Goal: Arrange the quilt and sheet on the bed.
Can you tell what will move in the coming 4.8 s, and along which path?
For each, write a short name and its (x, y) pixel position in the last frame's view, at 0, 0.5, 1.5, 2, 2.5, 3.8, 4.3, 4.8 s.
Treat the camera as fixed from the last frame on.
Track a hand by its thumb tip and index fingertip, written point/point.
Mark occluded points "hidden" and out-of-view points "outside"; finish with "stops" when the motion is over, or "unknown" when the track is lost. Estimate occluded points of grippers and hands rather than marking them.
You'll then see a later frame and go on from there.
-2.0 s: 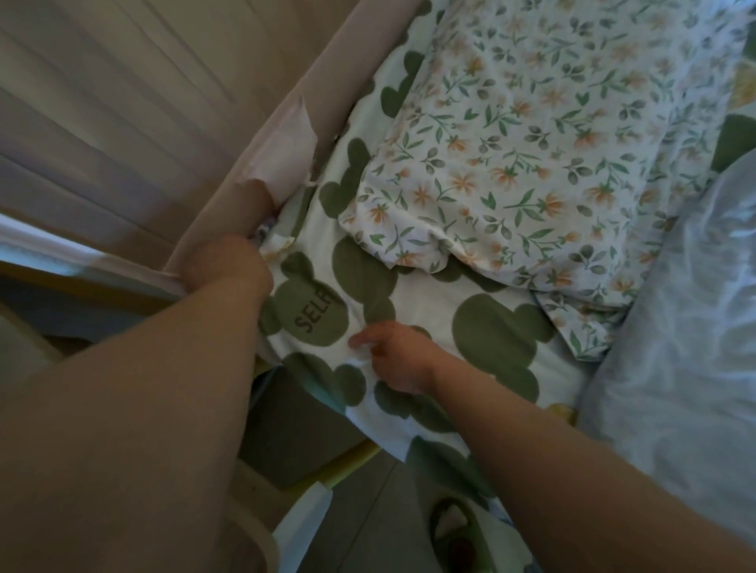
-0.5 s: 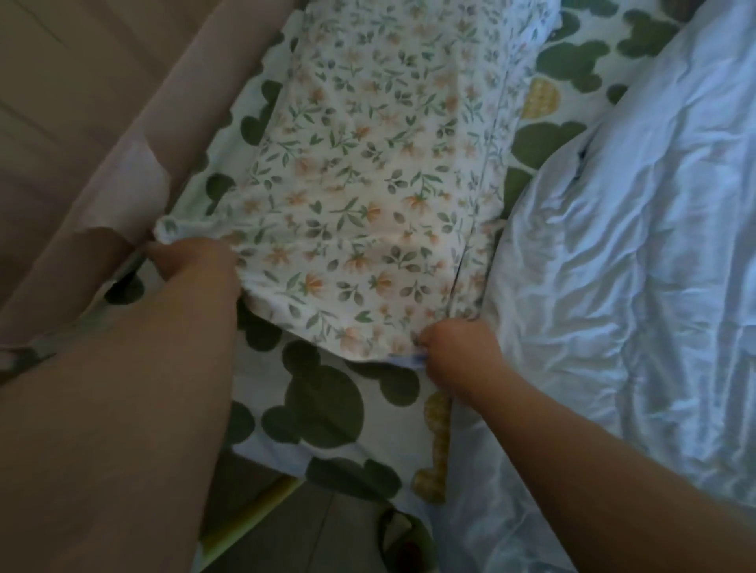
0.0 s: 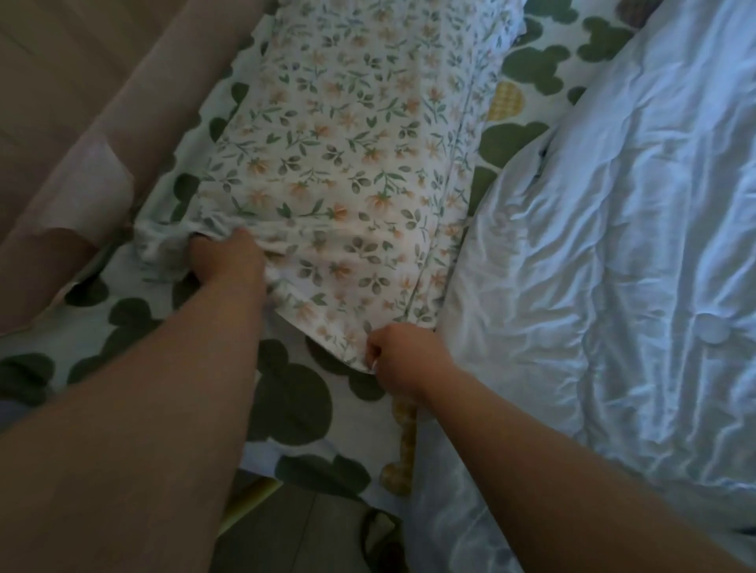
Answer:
floral pillow: (354, 165) (341, 166) (293, 167) stops
light grey quilt: (614, 272) (614, 272) (678, 294) (686, 282) (701, 281) (725, 189) (647, 135) (625, 185)
left hand: (245, 244)/(228, 254) (354, 335)/(302, 340) (379, 428)/(332, 424) outside/(649, 513) (664, 555)/(628, 530) (525, 205)/(513, 202) (483, 172)/(465, 162) (476, 147)/(449, 135)
right hand: (380, 359)/(369, 358) (464, 368)/(453, 355) (583, 520)/(568, 499) (739, 572)/(712, 507) (743, 565)/(719, 543) (550, 165)/(561, 174) (495, 124)/(499, 125) (516, 119)/(506, 116)

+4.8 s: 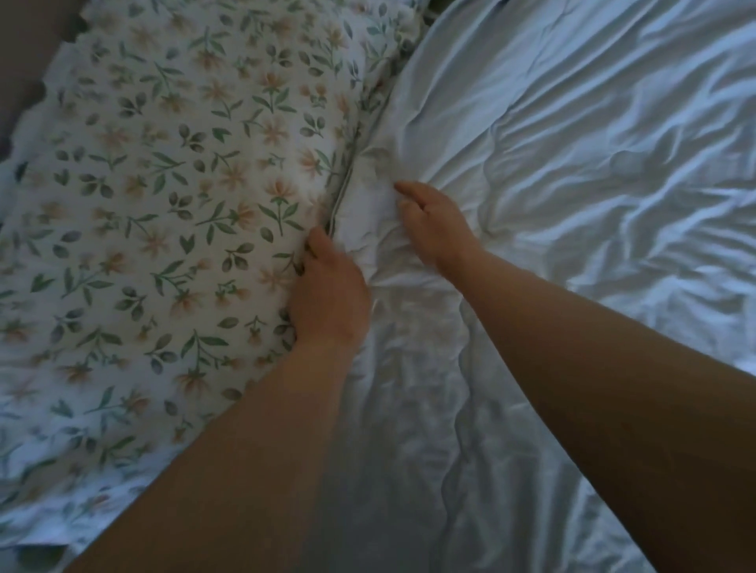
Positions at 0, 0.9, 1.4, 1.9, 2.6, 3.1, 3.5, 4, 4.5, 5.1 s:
light grey quilt: (567, 213) (540, 301) (546, 305) (549, 314) (516, 291) stops
left hand: (346, 253)/(314, 232) (280, 476)/(247, 475) outside outside outside outside outside outside outside outside
right hand: (402, 202)/(395, 188) (427, 489)/(424, 423) outside outside outside outside outside outside outside outside

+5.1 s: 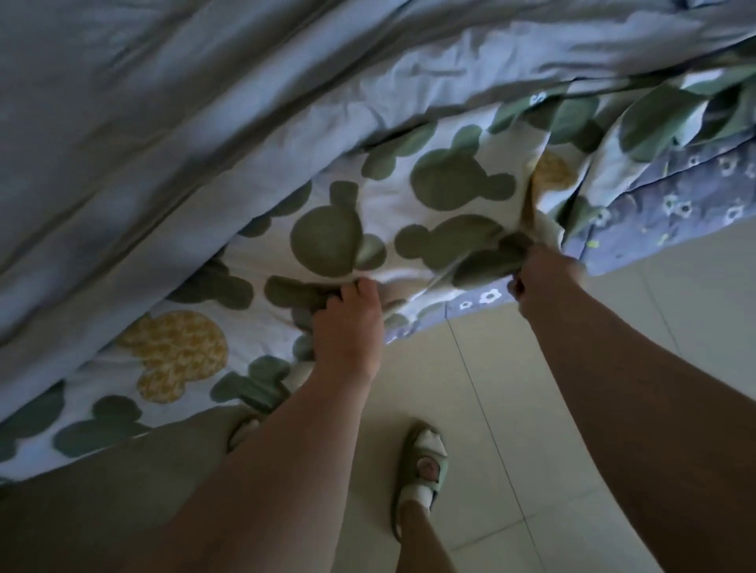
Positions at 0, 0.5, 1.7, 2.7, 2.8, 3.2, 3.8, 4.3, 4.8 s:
light grey quilt: (177, 118) (177, 118) (246, 156) (271, 182) (257, 188) (228, 218) (259, 188) (318, 102) (318, 102)
white sheet with green mouse-head print: (378, 236) (424, 258) (488, 223) (539, 237) (523, 244) (466, 282) (524, 234) (518, 239) (603, 168)
left hand: (360, 324)/(356, 305) (391, 362)/(392, 343) (250, 349)/(244, 325) (286, 361)/(289, 347) (279, 359)/(269, 349) (233, 402)/(253, 407) (327, 375)/(324, 385) (629, 249)/(585, 235) (605, 191)/(579, 198)
right hand: (521, 246)/(527, 252) (565, 337)/(584, 334) (317, 291)/(335, 275) (381, 317)/(371, 306) (355, 302)/(363, 295) (337, 325)/(334, 311) (330, 345)/(334, 321) (632, 165)/(620, 162) (675, 145)/(654, 128)

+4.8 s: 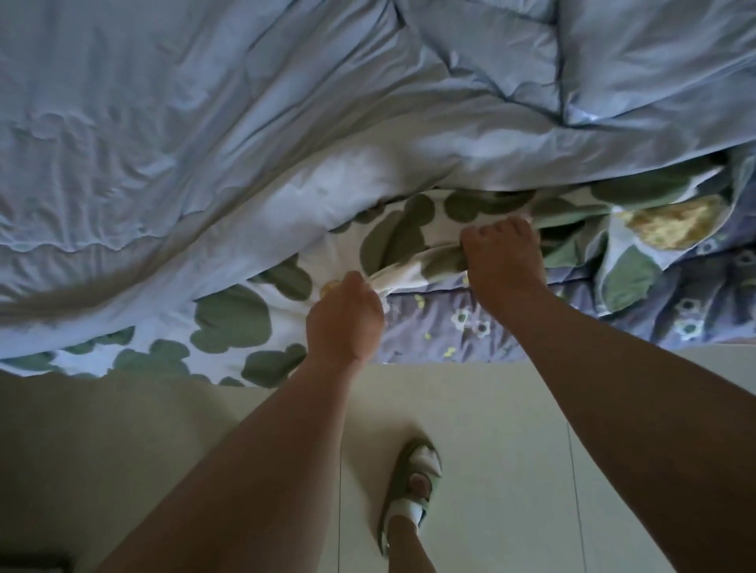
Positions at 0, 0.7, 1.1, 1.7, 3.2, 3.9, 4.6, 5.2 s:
light grey quilt: (307, 112) (307, 112) (352, 83) (329, 119) (489, 124) (489, 124) (478, 117) (491, 150)
white sheet with green mouse-head print: (354, 260) (432, 295) (428, 243) (428, 243) outside outside outside outside
left hand: (369, 283)/(359, 282) (437, 402)/(424, 393) (323, 240)/(322, 188) (354, 331)/(351, 323) (632, 327)/(622, 290) (660, 352)/(657, 351) (547, 239)/(541, 222) (536, 369)/(525, 319)
right hand: (480, 260)/(471, 236) (513, 393)/(530, 374) (463, 208)/(459, 221) (523, 260)/(526, 279) outside outside (695, 190)/(663, 164) (676, 317)/(668, 293)

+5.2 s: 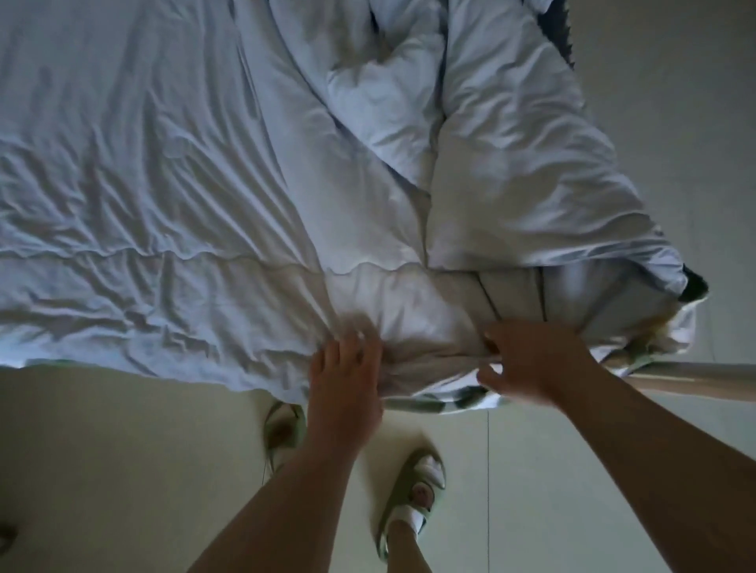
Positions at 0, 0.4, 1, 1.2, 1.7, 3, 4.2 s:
light grey quilt: (307, 201) (310, 214) (209, 95) stops
left hand: (362, 399)/(363, 351) (386, 411)/(386, 397) (322, 377)/(335, 359) (269, 434)/(289, 408) unknown
right hand: (472, 362)/(482, 338) (471, 358)/(457, 347) (500, 383)/(481, 365) (552, 447)/(516, 411) unknown

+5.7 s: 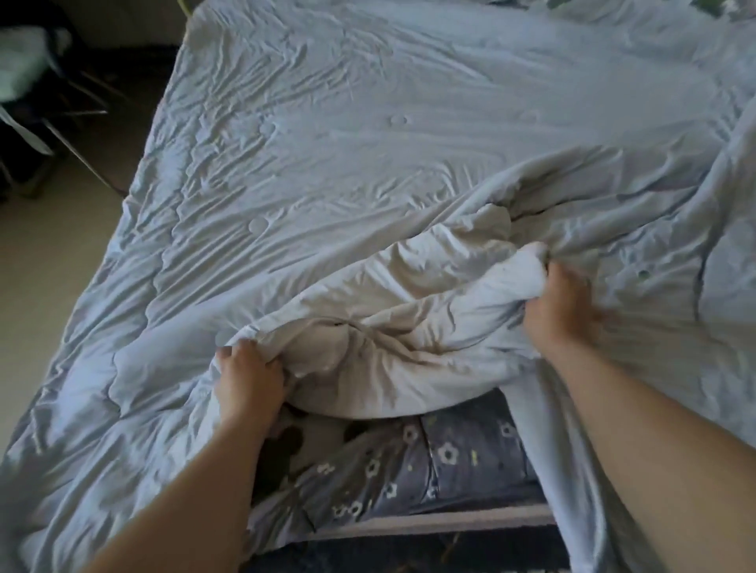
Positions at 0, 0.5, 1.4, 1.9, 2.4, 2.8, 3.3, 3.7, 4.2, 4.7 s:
light grey quilt: (413, 225) (360, 224) (331, 240) (331, 240) (331, 240) (331, 240) (331, 240) (128, 422) (176, 462) (212, 460)
white sheet with green mouse-head print: (295, 443) (295, 443) (295, 443) (288, 538) outside (228, 567) outside stops
purple flowered mattress pad: (408, 467) (408, 467) outside outside stops
left hand: (266, 361)/(251, 355) (322, 385)/(295, 357) outside outside outside outside outside outside outside/(70, 549) outside
right hand: (545, 293)/(547, 271) (406, 300)/(396, 283) outside outside/(408, 572) outside outside (188, 496)/(147, 458) outside outside/(237, 530) outside

